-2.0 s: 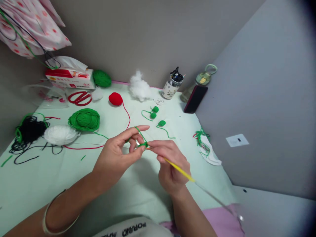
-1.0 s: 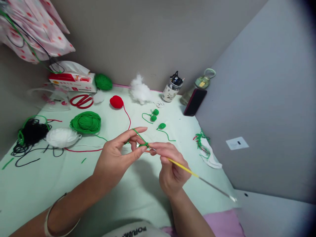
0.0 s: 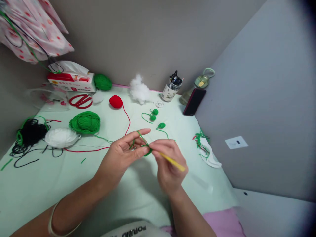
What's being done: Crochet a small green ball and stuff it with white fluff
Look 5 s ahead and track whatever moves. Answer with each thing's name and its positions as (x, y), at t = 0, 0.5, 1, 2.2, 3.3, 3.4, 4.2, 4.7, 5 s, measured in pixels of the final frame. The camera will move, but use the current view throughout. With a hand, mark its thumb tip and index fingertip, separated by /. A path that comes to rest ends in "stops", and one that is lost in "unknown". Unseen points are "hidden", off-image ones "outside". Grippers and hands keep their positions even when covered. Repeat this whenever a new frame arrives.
yellow-handled crochet hook: (174, 163) (178, 148) (181, 141) (179, 174) (161, 175) (179, 164) (178, 141) (180, 140) (185, 156)
left hand: (150, 146)/(150, 131) (151, 150)/(156, 136) (149, 153)/(154, 137) (150, 147)/(149, 131) (151, 146)/(153, 132) (149, 143)/(154, 134) (151, 153)/(158, 137) (149, 154)/(155, 138) (146, 151)/(154, 138)
right hand: (154, 150)/(148, 147) (162, 144)/(155, 144) (170, 142)/(161, 146) (158, 156)/(149, 153) (154, 152)/(147, 147) (160, 150)/(154, 145) (167, 140)/(161, 143) (171, 141)/(162, 145) (164, 152)/(155, 151)

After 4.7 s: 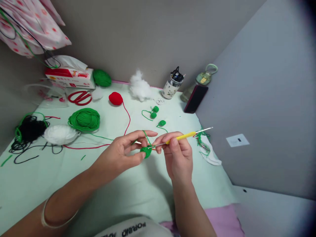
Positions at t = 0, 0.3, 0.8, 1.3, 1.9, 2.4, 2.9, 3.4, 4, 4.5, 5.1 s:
yellow-handled crochet hook: (182, 137) (187, 154) (169, 188) (189, 160) (184, 159) (179, 147) (179, 139) (183, 143) (210, 129) (121, 171) (121, 171)
small green crochet ball in progress: (146, 152) (145, 149) (147, 143) (146, 142) (146, 148) (150, 150) (146, 146) (152, 158) (109, 154) (130, 162) (136, 145)
left hand: (149, 151)/(156, 135) (146, 148)/(154, 135) (146, 145)/(150, 129) (145, 143)/(148, 127) (149, 141)/(153, 131) (153, 145)/(154, 131) (150, 141)/(154, 133) (159, 154)/(150, 151) (122, 142)/(118, 143) (131, 144)/(122, 147) (138, 142)/(139, 145)
right hand: (172, 138)/(163, 143) (165, 149)/(156, 149) (154, 156)/(145, 154) (165, 151)/(158, 148) (161, 150)/(156, 146) (159, 143)/(152, 142) (167, 138)/(160, 138) (172, 136)/(167, 132) (204, 135)/(195, 129) (152, 172)/(141, 147) (154, 137)/(153, 142)

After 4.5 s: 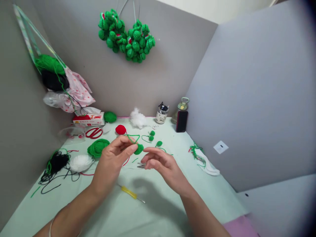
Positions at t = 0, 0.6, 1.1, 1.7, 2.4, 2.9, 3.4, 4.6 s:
small green crochet ball in progress: (139, 149) (141, 157) (130, 155) (138, 151) (169, 141) (146, 181) stops
tuft of white fluff: hidden hidden hidden hidden hidden (140, 118) (132, 115) hidden
left hand: (138, 144)/(134, 147) (142, 155)/(143, 158) (132, 154)/(135, 154) (132, 155)/(136, 154) (118, 156)/(120, 152) (131, 146)/(135, 143) (128, 120)/(121, 111) (131, 141)/(134, 134)
right hand: (150, 161)/(143, 151) (151, 147)/(151, 151) (147, 169)/(139, 176) (141, 151)/(138, 153) (169, 142)/(166, 150) (139, 123)/(143, 115) (139, 118)/(138, 109) unknown

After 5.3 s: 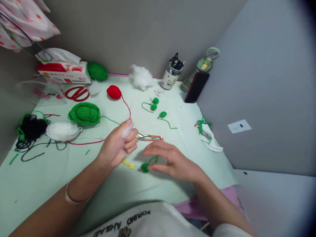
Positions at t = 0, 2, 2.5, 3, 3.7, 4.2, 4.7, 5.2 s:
small green crochet ball in progress: (145, 168) (137, 133) (137, 132) (140, 131) (144, 133) (143, 132) (140, 133) (136, 136)
tuft of white fluff: (126, 135) (122, 142) (119, 151) (114, 167) (140, 144) (135, 149) (134, 146) (131, 145)
left hand: (133, 121)/(126, 134) (136, 140)/(131, 134) unknown
right hand: (147, 165)/(139, 152) (139, 137)/(142, 146) (138, 136)/(141, 146) (143, 132)/(143, 144) (146, 131)/(146, 142) (146, 134)/(145, 138) (144, 140)/(137, 143) (138, 142)/(135, 145)

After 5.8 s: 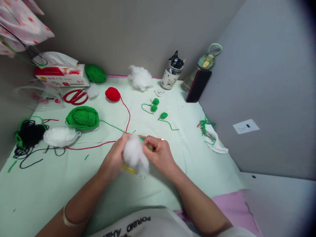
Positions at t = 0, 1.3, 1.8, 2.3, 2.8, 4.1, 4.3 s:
small green crochet ball in progress: (142, 140) (137, 142) (139, 142) (137, 141) (133, 142) (136, 143) (131, 145)
tuft of white fluff: (135, 154) (139, 156) (140, 154) (134, 151) (129, 150) (135, 155) (129, 155)
left hand: (132, 133)/(140, 140) (139, 145)/(133, 145) (142, 148)/(136, 144) (139, 147)/(134, 143) (134, 146)/(127, 144) (139, 145)/(132, 146) (135, 146)/(127, 145)
right hand: (142, 146)/(149, 153) (143, 147)/(143, 153) (143, 145)/(148, 150) (141, 149)/(145, 152) (135, 151)/(142, 155) (141, 147)/(143, 153) (138, 155)/(139, 160)

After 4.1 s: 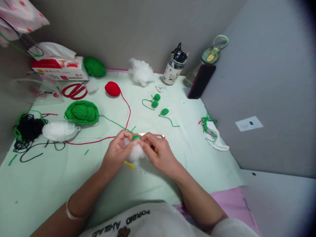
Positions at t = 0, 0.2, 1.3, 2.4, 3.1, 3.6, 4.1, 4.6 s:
right hand: (141, 143)/(143, 149) (138, 150)/(139, 156) (144, 140)/(146, 134) (139, 149)/(144, 152) (143, 146)/(144, 150) (141, 144)/(149, 149) (138, 147)/(142, 151) (138, 146)/(144, 153)

